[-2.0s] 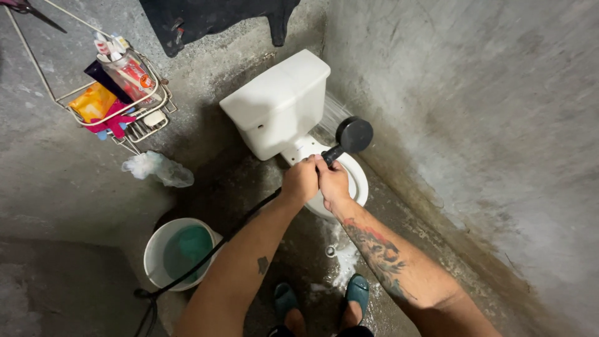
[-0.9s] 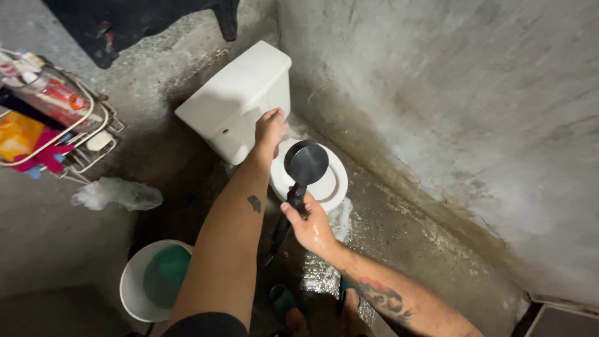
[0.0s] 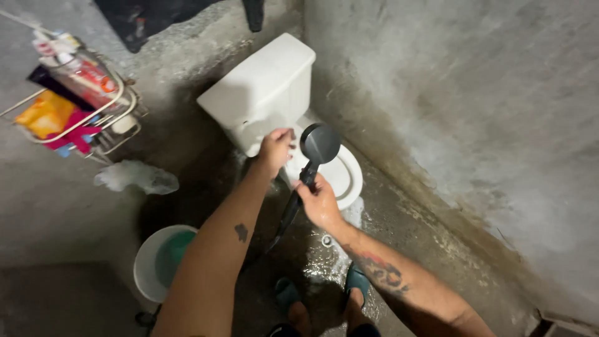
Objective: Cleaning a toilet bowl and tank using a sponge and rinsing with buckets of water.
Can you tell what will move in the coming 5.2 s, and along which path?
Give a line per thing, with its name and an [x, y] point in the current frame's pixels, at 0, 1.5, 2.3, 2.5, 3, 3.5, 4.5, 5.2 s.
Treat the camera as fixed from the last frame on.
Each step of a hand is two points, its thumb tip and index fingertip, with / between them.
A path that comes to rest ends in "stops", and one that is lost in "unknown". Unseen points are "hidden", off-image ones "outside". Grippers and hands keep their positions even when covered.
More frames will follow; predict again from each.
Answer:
black handheld shower head: [314, 161] [254, 183] [243, 190] [236, 183] [203, 155] [223, 151] [290, 174] [307, 193]
left hand: [291, 133]/[295, 132] [256, 229]/[248, 210] [249, 232]/[243, 217] [245, 224]/[239, 212] [220, 192]/[213, 183] [238, 189]/[233, 181] [292, 208]/[289, 204] [303, 224]/[292, 216]
right hand: [295, 183]/[298, 181] [270, 120]/[257, 129] [258, 126]/[246, 131] [253, 132]/[241, 136] [294, 158]/[287, 158] [328, 177]/[323, 174] [375, 213]/[373, 206] [375, 216]/[374, 210]

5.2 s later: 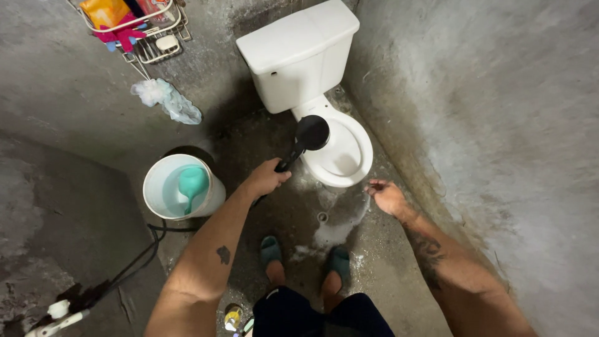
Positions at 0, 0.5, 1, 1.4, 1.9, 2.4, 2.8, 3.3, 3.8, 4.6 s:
black handheld shower head: [301, 145] [307, 159] [340, 187] [357, 210] [368, 216] [377, 207] [377, 194] [363, 172] [342, 162] [311, 139]
left hand: [290, 172]/[283, 165] [289, 183]/[287, 176] [312, 202]/[314, 187] [328, 218]/[334, 204] [340, 221]/[344, 209] [349, 214]/[352, 203] [349, 205]/[352, 191] [337, 189]/[338, 176] [320, 182]/[319, 173] [292, 163]/[292, 151]
right hand: [366, 188]/[368, 184] [362, 189]/[364, 184] [376, 188]/[374, 186] [391, 207]/[388, 206] [400, 205]/[393, 210] [412, 197]/[399, 202] [415, 196]/[399, 200] [403, 194]/[388, 200] [391, 191]/[377, 196] [366, 175]/[356, 183]

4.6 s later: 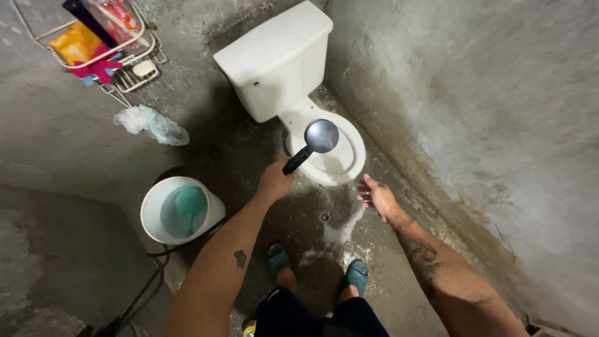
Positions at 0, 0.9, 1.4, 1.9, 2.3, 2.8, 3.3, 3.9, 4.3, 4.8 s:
black handheld shower head: [311, 147] [282, 142] [275, 133] [253, 111] [245, 104] [248, 98] [250, 96] [259, 115] [250, 125] [237, 130]
left hand: [295, 173]/[293, 161] [272, 171]/[267, 160] [268, 162]/[261, 150] [260, 147]/[252, 136] [255, 140]/[250, 128] [260, 135]/[257, 129] [263, 133]/[258, 123] [267, 149]/[261, 141] [258, 158]/[252, 149] [249, 161]/[243, 153]
right hand: [368, 175]/[358, 184] [340, 172]/[333, 179] [343, 173]/[335, 180] [346, 172]/[338, 179] [347, 173]/[340, 179] [347, 175]/[340, 180] [352, 180]/[345, 186] [354, 185]/[347, 191] stops

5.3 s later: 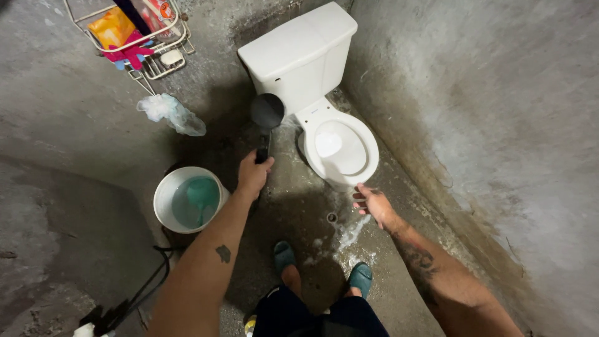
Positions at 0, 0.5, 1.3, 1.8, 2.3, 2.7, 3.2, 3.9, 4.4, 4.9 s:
black handheld shower head: [265, 127] [305, 155] [366, 209] [403, 240] [410, 257] [427, 269] [443, 277] [434, 248] [435, 241] [431, 238]
left hand: [272, 159]/[269, 157] [297, 183]/[294, 180] [347, 227]/[345, 217] [375, 251]/[376, 235] [381, 267]/[385, 253] [396, 282]/[400, 262] [414, 292]/[417, 276] [409, 269]/[409, 249] [412, 262]/[412, 241] [408, 257]/[408, 239]
right hand: [361, 184]/[354, 190] [367, 192]/[360, 198] [405, 203]/[396, 209] [424, 217]/[413, 227] [430, 227]/[421, 235] [439, 232]/[438, 245] [436, 226]/[433, 235] [389, 198]/[385, 200] [385, 195]/[381, 191] [417, 210]/[405, 199]

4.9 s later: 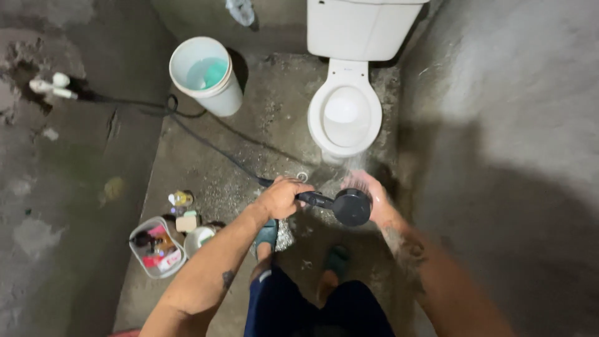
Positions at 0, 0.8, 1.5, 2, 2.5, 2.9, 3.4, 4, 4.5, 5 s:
black handheld shower head: [335, 204] [343, 199] [312, 193] [312, 193] [323, 179] [332, 158] [333, 139] [317, 136] [317, 145] [319, 137]
left hand: [303, 205]/[315, 192] [308, 209]/[316, 192] [347, 121]/[350, 117] [357, 125]/[360, 121] [340, 134]/[344, 131] [307, 145]/[314, 147] [304, 158]/[308, 150] [298, 154]/[295, 147] [297, 161]/[295, 153] [300, 156]/[297, 149]
right hand: [353, 186]/[352, 173] [321, 187]/[317, 192] [286, 192]/[285, 195] [286, 193]/[288, 197] [294, 177]/[294, 191] [305, 157]/[307, 167] [307, 139]/[311, 148] [349, 117]/[339, 121] [355, 100]/[348, 106] [346, 103]/[342, 105]

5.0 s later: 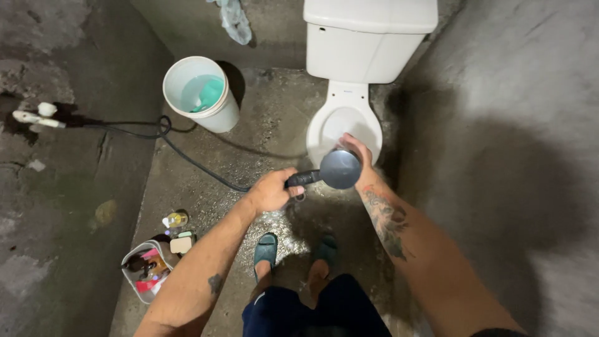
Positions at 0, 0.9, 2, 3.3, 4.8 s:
black handheld shower head: [322, 174] [318, 155] [318, 180] [319, 135] [298, 84]
left hand: [302, 192]/[299, 184] [302, 175]/[297, 169] [299, 196]/[299, 190] [302, 157]/[296, 148] [289, 114]/[279, 101]
right hand: [349, 135]/[345, 136] [386, 166]/[381, 160] [376, 176]/[372, 174] [379, 188]/[375, 185] [372, 191]/[368, 187]

